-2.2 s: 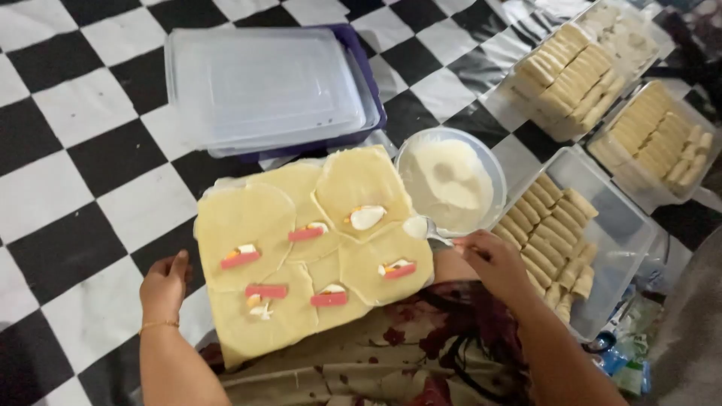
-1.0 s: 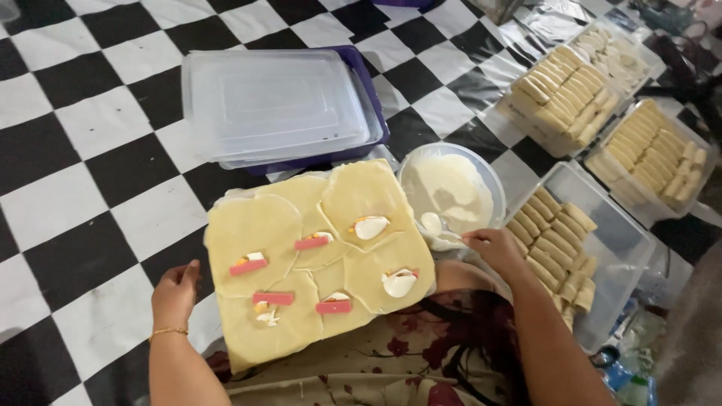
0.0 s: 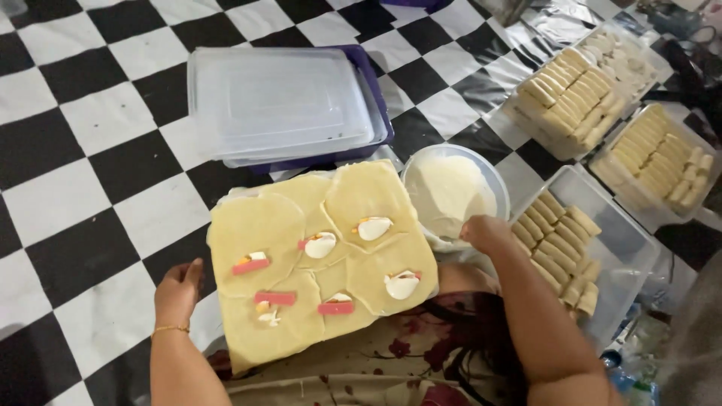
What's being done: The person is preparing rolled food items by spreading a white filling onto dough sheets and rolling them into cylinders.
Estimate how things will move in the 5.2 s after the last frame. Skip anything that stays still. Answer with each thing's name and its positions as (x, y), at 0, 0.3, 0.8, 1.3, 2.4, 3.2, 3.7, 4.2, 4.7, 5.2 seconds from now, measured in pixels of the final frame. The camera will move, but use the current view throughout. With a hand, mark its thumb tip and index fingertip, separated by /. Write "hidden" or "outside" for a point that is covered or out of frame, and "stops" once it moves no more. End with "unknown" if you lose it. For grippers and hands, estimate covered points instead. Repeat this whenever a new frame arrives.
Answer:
metal spoon: (453, 235) (456, 236) (366, 283) (452, 216) (260, 276) (461, 236) (453, 235) (278, 321) (278, 301) (275, 328)
pink sausage slice: (275, 298) (275, 298) (275, 298) (275, 298) (275, 298) (275, 298) (275, 298) (275, 298) (277, 302) (267, 313)
right hand: (466, 233)/(465, 236) (473, 242)/(471, 239) (401, 293)/(389, 291) (470, 214)/(468, 219) (312, 277)/(295, 272) (477, 234)/(467, 237) (479, 243)/(475, 237) (329, 313)/(315, 314) (330, 302)/(318, 297) (331, 327)/(312, 314)

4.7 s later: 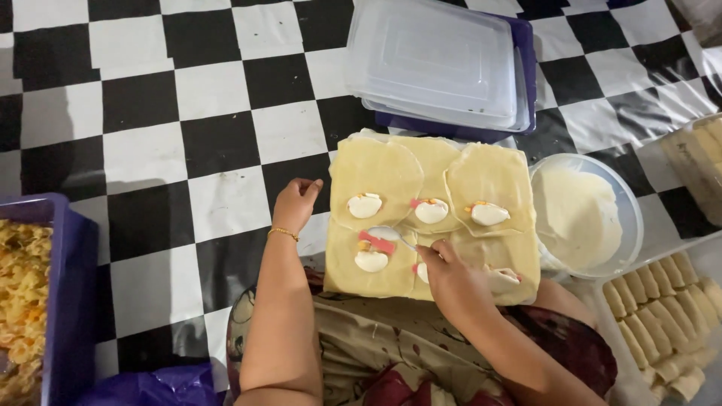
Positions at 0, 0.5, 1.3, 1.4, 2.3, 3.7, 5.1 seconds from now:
metal spoon: (400, 239) (397, 261) (398, 241) (398, 238) (397, 256) (572, 247) (572, 247)
pink sausage slice: (378, 242) (371, 247) (372, 246) (372, 247) (372, 259) stops
left hand: (319, 183)/(312, 188) (318, 182)/(313, 189) (322, 180)/(316, 186) (322, 181)/(316, 186) (325, 181)/(318, 186) (354, 221)/(342, 221) (338, 202)/(335, 211)
right hand: (430, 263)/(421, 253) (429, 284)/(417, 265) (429, 260)/(420, 255) (427, 253)/(419, 246) (430, 266)/(418, 261) (394, 232)/(399, 229) (389, 198)/(364, 187)

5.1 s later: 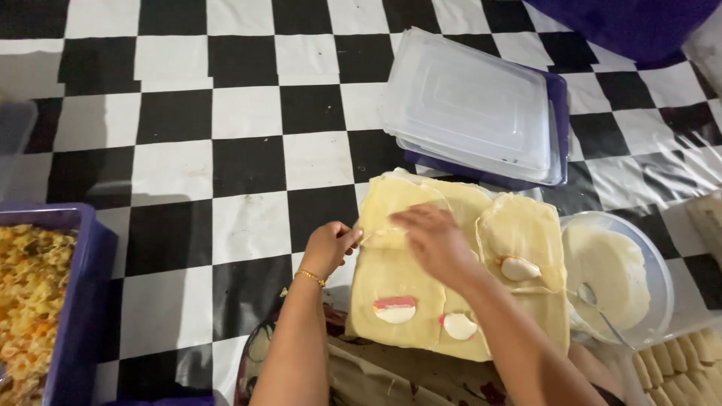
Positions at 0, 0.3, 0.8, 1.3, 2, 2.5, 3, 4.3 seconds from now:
yellow dough wrapper with filling: (400, 220) (400, 225) (405, 223) (398, 219) (399, 213) (395, 211) (399, 216) (400, 192)
left hand: (358, 234)/(353, 242) (370, 233)/(364, 233) (408, 269)/(405, 238) (387, 230)/(387, 220) (410, 271)/(412, 239) (410, 269)/(409, 249) (393, 256)/(391, 235) (395, 195)/(398, 193)
right hand: (413, 238)/(390, 224) (444, 259)/(441, 253) (438, 253)/(438, 249) (413, 244)/(410, 247) (421, 222)/(419, 213) (417, 204)/(414, 201) (401, 256)/(403, 233) (420, 212)/(415, 198)

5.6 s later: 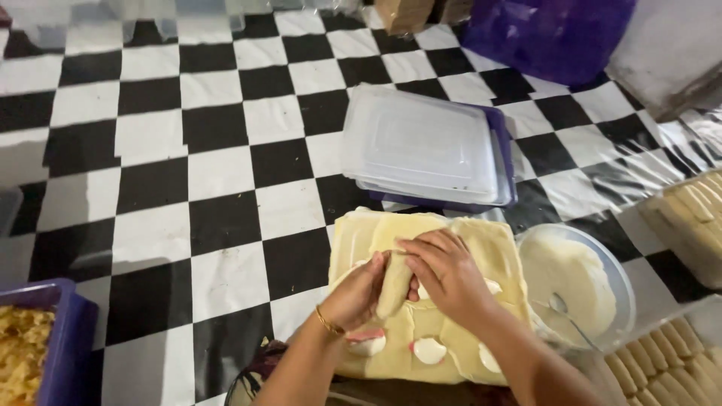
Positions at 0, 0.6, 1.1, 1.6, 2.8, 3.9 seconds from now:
yellow dough wrapper with filling: (394, 284) (487, 343) (689, 401) hidden hidden hidden
left hand: (378, 250)/(411, 255) (409, 327)/(415, 308) unknown
right hand: (408, 260)/(400, 247) (497, 350)/(483, 320) (688, 393)/(689, 398) (650, 393)/(654, 400) (494, 290)/(494, 283) (511, 307)/(511, 289)

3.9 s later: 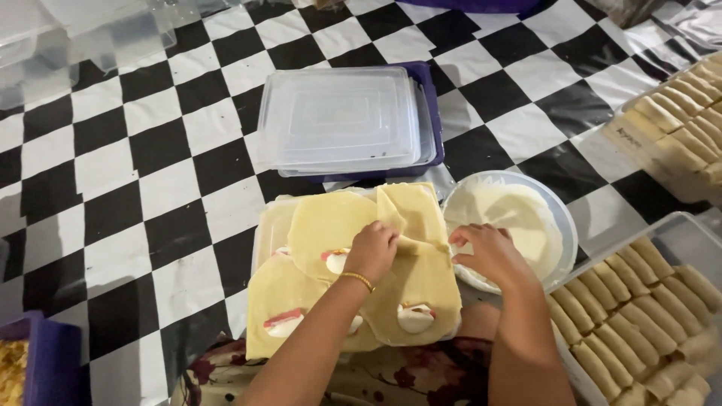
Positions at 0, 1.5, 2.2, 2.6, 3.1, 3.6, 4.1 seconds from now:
yellow dough wrapper with filling: (413, 226) (406, 227) (407, 218) (408, 212) (409, 206) (411, 205) (415, 196)
left hand: (398, 241)/(395, 240) (388, 254)/(392, 244) (394, 223)/(390, 215) (393, 214)/(393, 203) (394, 219)/(397, 208) (400, 214)/(396, 200) (400, 206)/(406, 188)
right hand: (456, 263)/(454, 245) (409, 266)/(409, 245) (413, 229)/(411, 225) (424, 218)/(422, 212) (420, 222)/(413, 205) (428, 221)/(425, 206) (433, 210)/(425, 188)

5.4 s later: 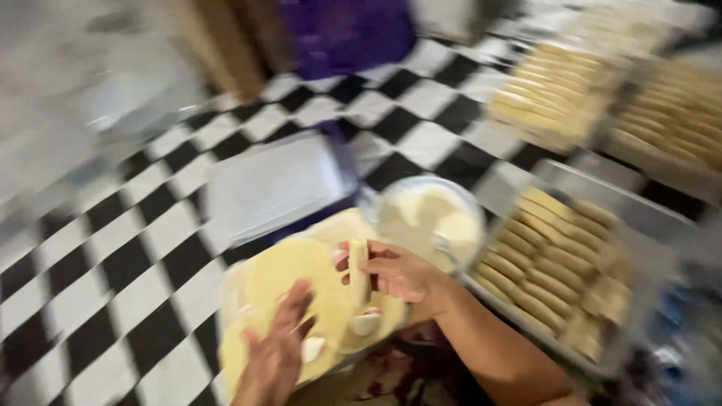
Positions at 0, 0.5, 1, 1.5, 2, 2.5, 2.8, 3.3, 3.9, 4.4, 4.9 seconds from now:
yellow dough wrapper with filling: (359, 274) (615, 256) (605, 276) hidden hidden hidden hidden hidden hidden hidden hidden
yellow dough wrapper with filling: (296, 280) (296, 280) (296, 280) (296, 280) (301, 271) (293, 270) (296, 267) (309, 262) (293, 264) (299, 265) (300, 263)
right hand: (365, 269)/(342, 251) (605, 256)/(617, 255) (608, 278)/(628, 276) (387, 261)/(379, 254) (331, 280)/(329, 277) (304, 277)/(302, 277) (298, 293)/(292, 291) (360, 263)/(356, 259) (308, 276)/(304, 275) (316, 287)/(311, 276) (316, 269)/(313, 265)

